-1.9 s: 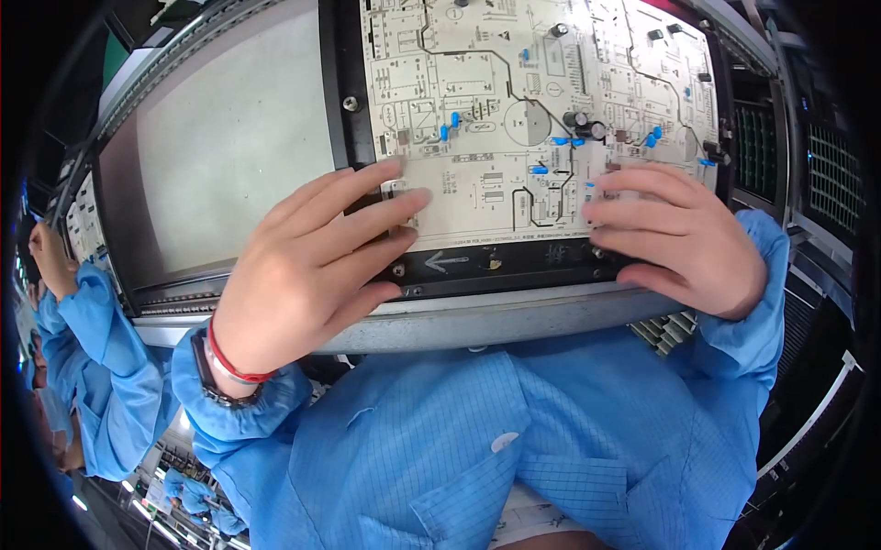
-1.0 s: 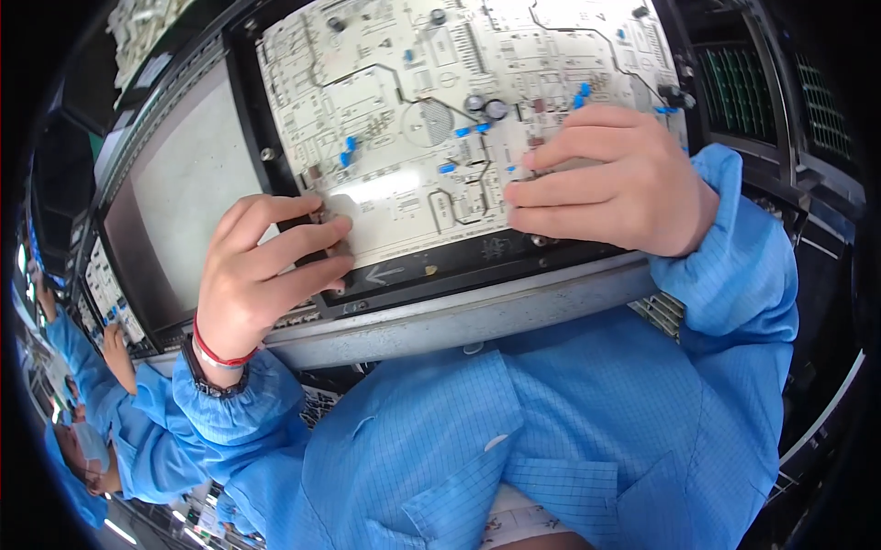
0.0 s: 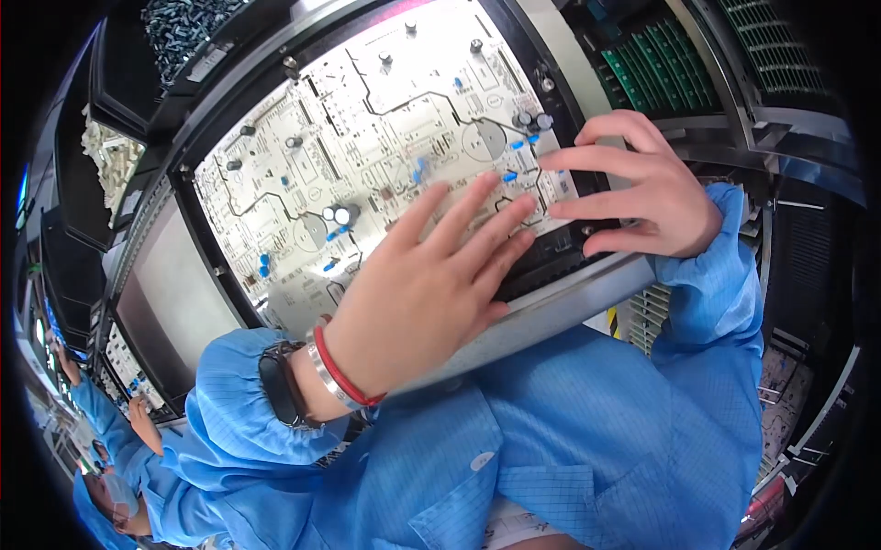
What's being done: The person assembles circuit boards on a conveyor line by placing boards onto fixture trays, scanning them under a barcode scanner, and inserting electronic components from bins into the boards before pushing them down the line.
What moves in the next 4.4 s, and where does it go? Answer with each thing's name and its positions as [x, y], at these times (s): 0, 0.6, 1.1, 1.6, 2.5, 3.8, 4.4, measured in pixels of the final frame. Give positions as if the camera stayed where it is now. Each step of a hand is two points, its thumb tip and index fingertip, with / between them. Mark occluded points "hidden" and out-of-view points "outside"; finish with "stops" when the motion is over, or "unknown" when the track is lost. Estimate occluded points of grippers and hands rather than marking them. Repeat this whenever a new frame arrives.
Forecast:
white circuit board: [369, 162] [372, 193] [378, 188] [348, 188] stops
black fixture tray: [372, 172] [373, 201] [380, 194] [360, 195] stops
left hand: [487, 311]/[524, 235] [464, 163]/[490, 115] [459, 99]/[434, 40] [389, 104]/[399, 20] [151, 112]/[149, 99] [189, 218]/[213, 180] [182, 225]/[207, 187]
right hand: [597, 250]/[566, 207] [585, 181]/[558, 162] outside outside outside [322, 270]/[301, 281] [330, 266]/[310, 266]

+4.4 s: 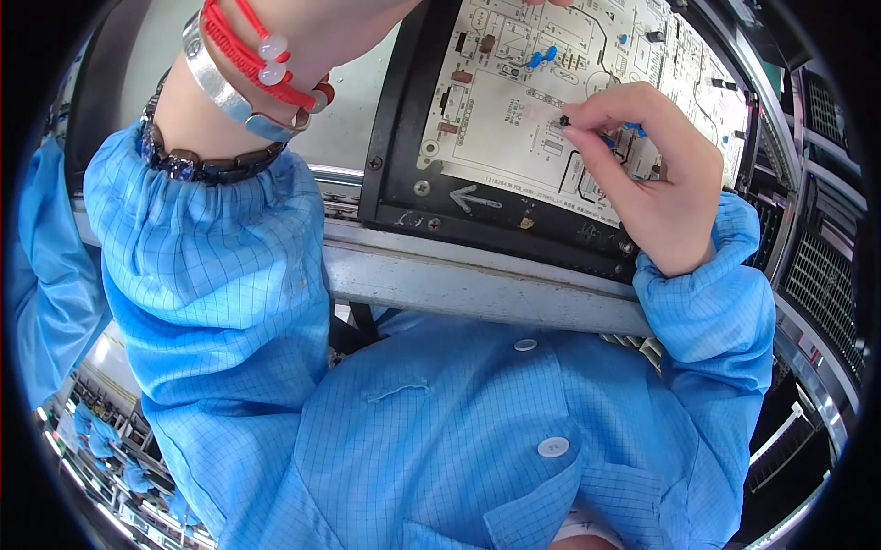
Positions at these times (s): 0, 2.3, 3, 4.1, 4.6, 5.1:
small black capacitor: hidden hidden [782, 174] [703, 221] stops
left hand: outside [624, 76]/[648, 71] unknown

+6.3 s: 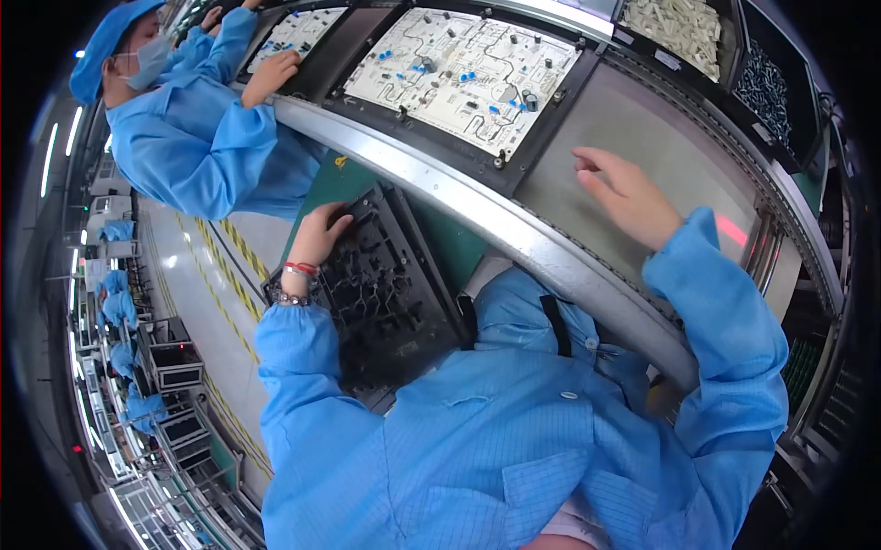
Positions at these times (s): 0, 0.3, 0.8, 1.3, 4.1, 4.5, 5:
black fixture tray: [379, 289] [356, 309] [501, 238] [736, 301] [743, 253] [732, 266] [722, 270]
white circuit board: hidden hidden hidden hidden hidden [841, 376] [840, 306]
left hand: [344, 216]/[341, 205] [308, 229]/[304, 215] [319, 445]/[168, 243] [660, 179]/[669, 190] [673, 144]/[676, 169] [659, 143]/[675, 168] [640, 152]/[664, 177]
right hand: [582, 176]/[574, 152] [589, 198]/[574, 168] [618, 362]/[619, 300] [806, 353]/[787, 341] unknown

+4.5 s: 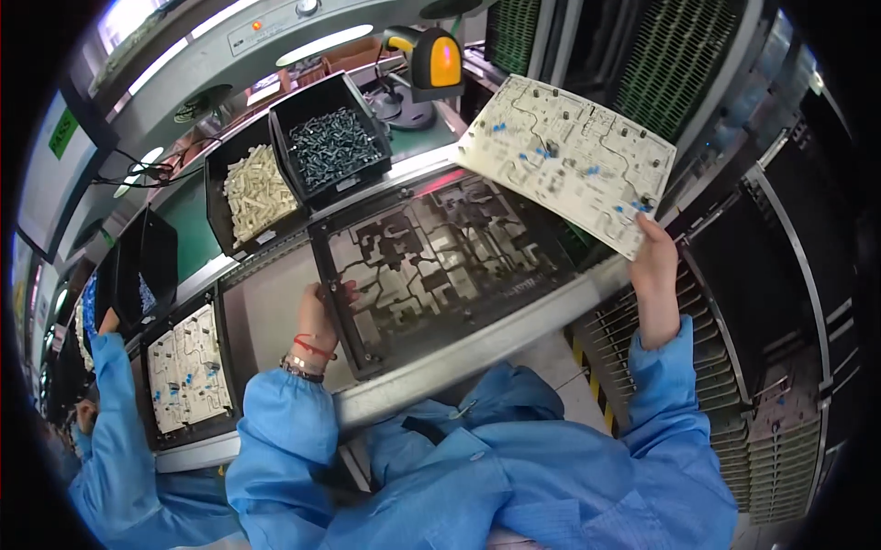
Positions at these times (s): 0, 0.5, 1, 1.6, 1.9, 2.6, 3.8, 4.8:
black fixture tray: [438, 264] [432, 275] [431, 276] [430, 275] [425, 273] [455, 258] [459, 252] [450, 255]
white circuit board: [571, 158] [506, 148] [489, 146] [489, 111] [480, 108] [579, 186] [459, 237] [463, 236]
left hand: [320, 282]/[344, 279] [315, 304]/[342, 295] [323, 306]/[347, 298] [321, 307]/[344, 296] [318, 304]/[341, 294] [341, 275]/[375, 281] [318, 278]/[342, 276] [320, 281]/[344, 280]
right hand: [637, 216]/[627, 202] [549, 213]/[537, 199] [531, 208]/[517, 196] [483, 161]/[486, 159] [467, 152]/[471, 149] [637, 259]/[630, 238] [570, 207]/[564, 200] [572, 207]/[567, 202]

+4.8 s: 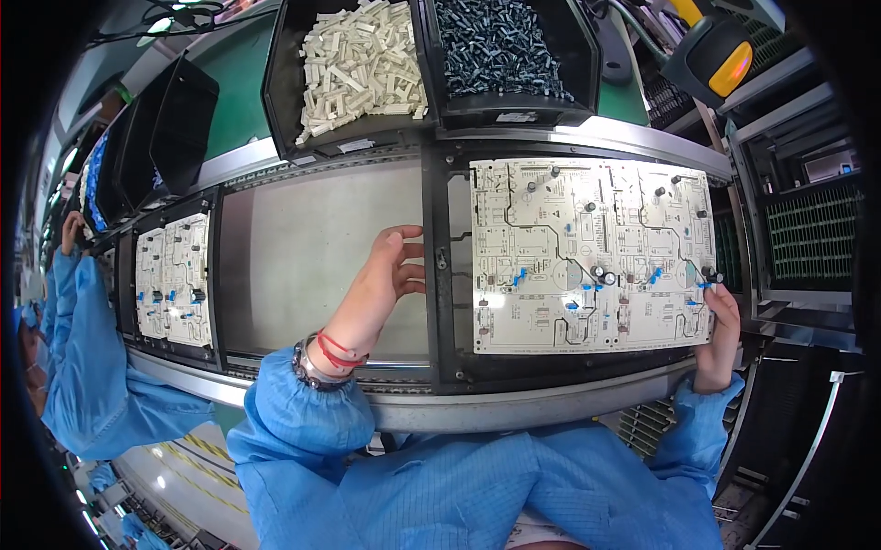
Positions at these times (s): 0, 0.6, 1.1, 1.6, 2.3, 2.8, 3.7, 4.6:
black fixture tray: [571, 264] [581, 265] [573, 263] [573, 263] [557, 266] [569, 270] [517, 261] [539, 282]
white circuit board: [600, 256] [599, 256] [593, 256] [598, 253] [596, 258] [571, 261] [533, 247] [546, 272]
left hand: [395, 232]/[425, 232] [412, 228]/[436, 230] [417, 224]/[414, 204] [500, 243]/[507, 181] [586, 269]/[609, 209] [592, 264]/[597, 201] [428, 340]/[452, 322] [423, 207]/[447, 188]
right hand: [708, 289]/[705, 276] [701, 283]/[695, 272] [686, 285]/[699, 252] [696, 258]/[699, 230] [662, 172]/[667, 174] [671, 203]/[667, 185] [671, 280]/[660, 253] [588, 185]/[580, 171]

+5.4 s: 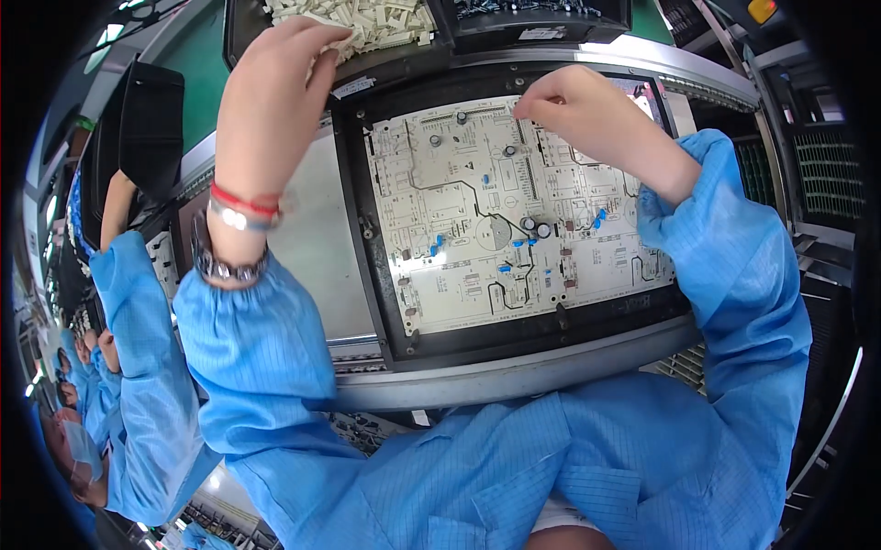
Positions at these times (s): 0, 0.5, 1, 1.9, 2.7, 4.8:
white plastic connector: hidden hidden hidden [444, 204] [525, 151] hidden
left hand: [336, 73]/[347, 55] [313, 39]/[323, 26] [348, 38]/[349, 25] [436, 221]/[456, 195] [512, 164]/[533, 138] unknown
right hand: [528, 116]/[527, 119] [515, 58]/[525, 77] outside unknown

